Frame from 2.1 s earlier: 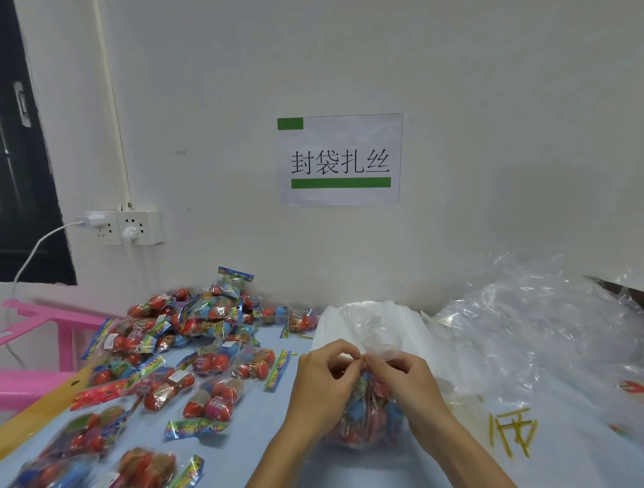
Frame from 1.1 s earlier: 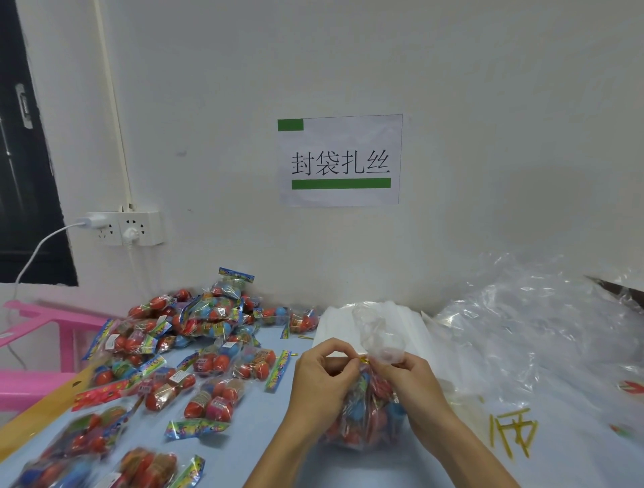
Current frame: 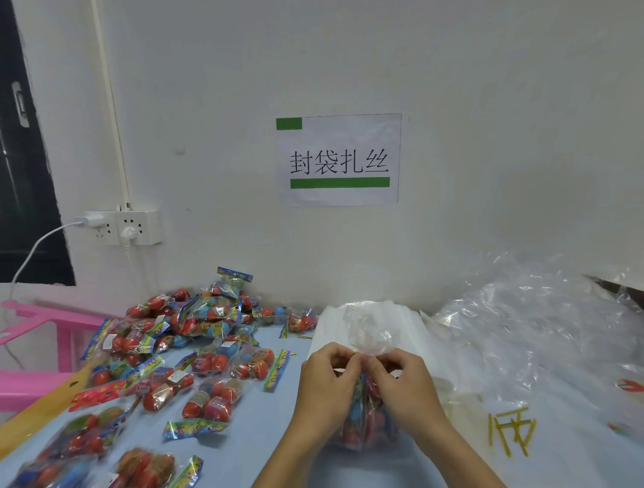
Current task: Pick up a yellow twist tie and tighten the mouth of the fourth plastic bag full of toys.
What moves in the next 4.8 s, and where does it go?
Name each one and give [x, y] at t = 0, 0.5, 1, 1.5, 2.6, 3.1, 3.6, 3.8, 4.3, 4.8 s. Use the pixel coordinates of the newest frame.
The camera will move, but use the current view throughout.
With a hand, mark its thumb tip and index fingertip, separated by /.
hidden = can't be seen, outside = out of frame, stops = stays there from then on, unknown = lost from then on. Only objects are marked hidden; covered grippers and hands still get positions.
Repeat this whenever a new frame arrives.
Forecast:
clear bag filled with toys: [365, 408] [359, 410] [361, 410] [359, 412] [360, 410] [349, 416] [355, 418] [355, 418] [355, 417] [360, 411]
yellow twist tie: hidden hidden [360, 353] hidden hidden hidden hidden [358, 366] [361, 365] [366, 363]
left hand: [359, 353]/[364, 359] [352, 357]/[354, 365] [355, 363]/[370, 363] [355, 389]/[371, 368] [361, 361]/[364, 366] [342, 382]/[354, 379] [355, 358]/[356, 377] [351, 362]/[352, 378] [357, 363]/[366, 362] [357, 356]/[355, 360]
right hand: [366, 357]/[363, 369] [360, 361]/[360, 367] [367, 357]/[361, 369] [369, 363]/[367, 373] [362, 355]/[359, 365] [352, 370]/[348, 371] [361, 354]/[360, 362] [360, 356]/[357, 360] [363, 348]/[362, 350] [364, 352]/[368, 359]

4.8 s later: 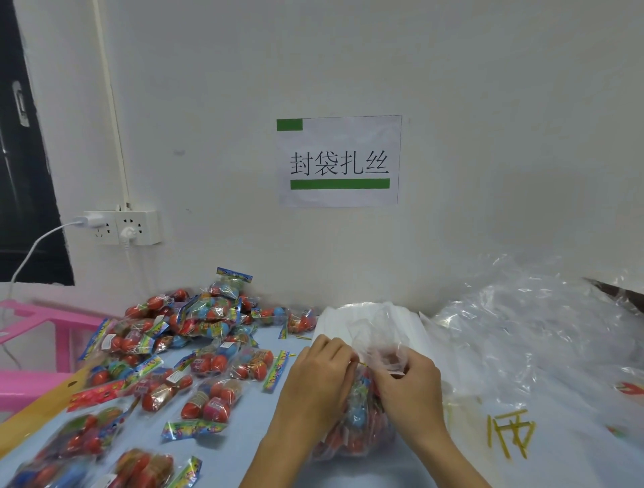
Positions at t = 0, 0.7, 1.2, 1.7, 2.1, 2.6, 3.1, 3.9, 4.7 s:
clear bag filled with toys: [359, 413] [373, 406] [364, 409] [360, 413] [359, 412] [356, 418] [354, 419] [355, 414] [370, 393]
yellow twist tie: [365, 364] [372, 361] [368, 363] [366, 364] [368, 364] [365, 366] [361, 366] [361, 365] [382, 354]
left hand: [356, 357]/[355, 362] [367, 362]/[375, 363] [356, 371]/[367, 368] [356, 359]/[365, 357] [351, 383]/[362, 368] [358, 362]/[361, 363] [354, 358]/[359, 377] [354, 354]/[357, 364] [384, 414]/[374, 356]
right hand: [364, 353]/[367, 360] [379, 339]/[380, 357] [367, 345]/[370, 358] [369, 344]/[369, 359] [366, 345]/[367, 360] [361, 348]/[362, 358] [360, 351]/[361, 357] [364, 346]/[366, 364] [393, 340]/[389, 351]

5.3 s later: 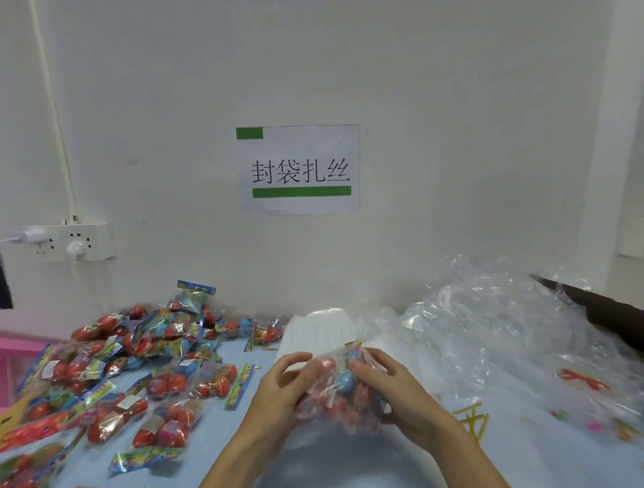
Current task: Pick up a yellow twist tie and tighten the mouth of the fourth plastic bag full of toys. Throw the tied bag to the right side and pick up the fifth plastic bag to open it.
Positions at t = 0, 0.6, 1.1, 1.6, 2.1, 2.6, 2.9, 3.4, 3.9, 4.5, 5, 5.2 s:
clear bag filled with toys: [342, 389] [485, 267] hidden hidden hidden hidden hidden hidden hidden hidden hidden hidden
empty clear plastic bag: [498, 438] [498, 438] [498, 438] [498, 438] [498, 438] [519, 467] [517, 459] [510, 396] [489, 341] [408, 375] [337, 391] [331, 417]
bunch of loose yellow twist ties: [471, 421] [471, 421] [471, 421] [471, 421] [471, 421] [472, 412] [466, 405] [453, 389] [456, 400] stops
left hand: [328, 365]/[320, 361] [313, 382]/[321, 391] [321, 395]/[328, 398] [323, 405]/[335, 407] [330, 412]/[342, 417] [334, 416]/[345, 423] [336, 416]/[346, 424] [339, 419]/[349, 426] [340, 417]/[350, 423] [313, 375]/[320, 372] [306, 380]/[307, 373] [299, 378]/[302, 362]
right hand: [348, 360]/[345, 351] [504, 257]/[483, 265] [471, 316]/[458, 309] [404, 344]/[401, 329] [434, 365]/[430, 347] [467, 425]/[468, 404] [479, 396]/[474, 403] [469, 297]/[460, 303] [459, 254]/[451, 261] [388, 306]/[372, 309] [306, 396]/[290, 390] [345, 377]/[339, 357]

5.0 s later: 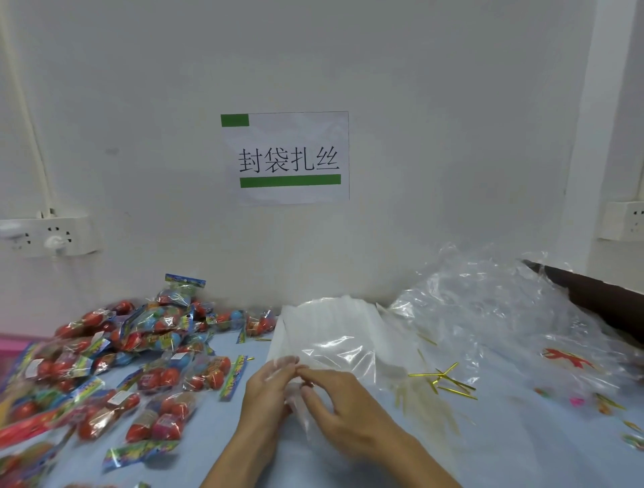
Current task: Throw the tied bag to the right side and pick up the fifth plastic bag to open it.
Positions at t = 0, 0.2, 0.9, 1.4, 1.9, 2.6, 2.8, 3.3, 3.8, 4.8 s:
empty clear plastic bag: [332, 377] [327, 403] [335, 412] [337, 412] [334, 394] [341, 362] [334, 360] [320, 358] [327, 364] [327, 377]
left hand: [300, 368]/[300, 361] [293, 367]/[296, 351] [286, 365]/[296, 352] [260, 372]/[256, 340] [249, 355]/[240, 349] [290, 356]/[281, 347] [343, 391]/[333, 368] [265, 364]/[272, 364] [326, 392]/[316, 356] [295, 390]/[291, 394]
right hand: [301, 384]/[285, 379] [339, 364]/[332, 345] [365, 357]/[361, 358] [401, 354]/[400, 364] [405, 350]/[396, 355] [394, 336]/[406, 356] [337, 362]/[367, 375] [364, 360]/[383, 375] [328, 387]/[346, 386] [356, 376]/[369, 390]

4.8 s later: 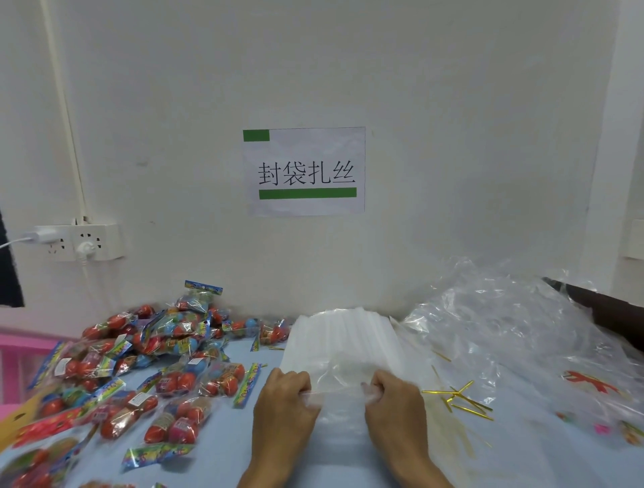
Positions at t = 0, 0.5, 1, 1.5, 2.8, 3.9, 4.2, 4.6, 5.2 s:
empty clear plastic bag: [340, 389] [340, 369] [337, 381] [337, 377] [340, 373] [333, 389] [357, 360] [330, 381] [343, 378]
left hand: [307, 401]/[304, 405] [303, 393]/[311, 367] [294, 400]/[305, 388] [308, 388]/[307, 385] [313, 398]/[312, 391] [317, 392]/[299, 360] [348, 387]/[319, 360] [287, 378]/[282, 370] [262, 398]/[261, 408]
right hand: [369, 390]/[381, 405] [371, 389]/[371, 369] [377, 398]/[373, 392] [367, 395]/[364, 384] [346, 394]/[358, 384] [350, 394]/[351, 369] [385, 370]/[387, 362] [360, 380]/[364, 384] [363, 375]/[387, 338]

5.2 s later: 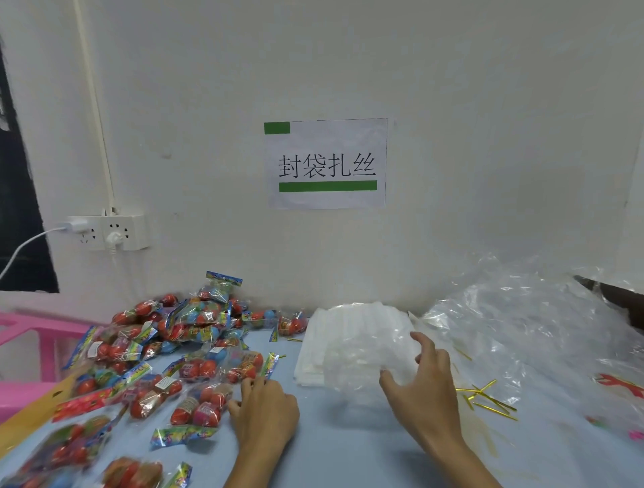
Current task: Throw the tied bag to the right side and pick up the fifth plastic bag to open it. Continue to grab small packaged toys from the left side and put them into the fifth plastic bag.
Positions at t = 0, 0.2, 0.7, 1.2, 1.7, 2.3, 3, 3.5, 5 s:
empty clear plastic bag: [364, 370] [352, 385] stops
small packet of red and orange toys: [247, 367] [249, 368] [260, 371] [273, 373] [271, 373] [360, 346] [357, 371] [366, 369] [363, 369]
small packet of red and pink toys: [197, 412] [197, 412] [197, 412] [197, 412] [197, 412] [197, 412] [197, 412] [197, 412] [284, 355]
left hand: [281, 387]/[280, 396] [275, 387]/[278, 395] [280, 379]/[275, 353] [282, 373]/[273, 357] [265, 374]/[274, 369] [354, 372]/[363, 356] [341, 360]/[345, 359] [278, 351]/[277, 343] [280, 338]/[288, 336]
right hand: [382, 368]/[408, 332] [367, 380]/[362, 355] [362, 381]/[358, 357] [345, 397]/[333, 370] [344, 393]/[329, 368] [358, 363]/[350, 358] [358, 365]/[354, 374] [368, 364]/[365, 373] [365, 364]/[363, 373]

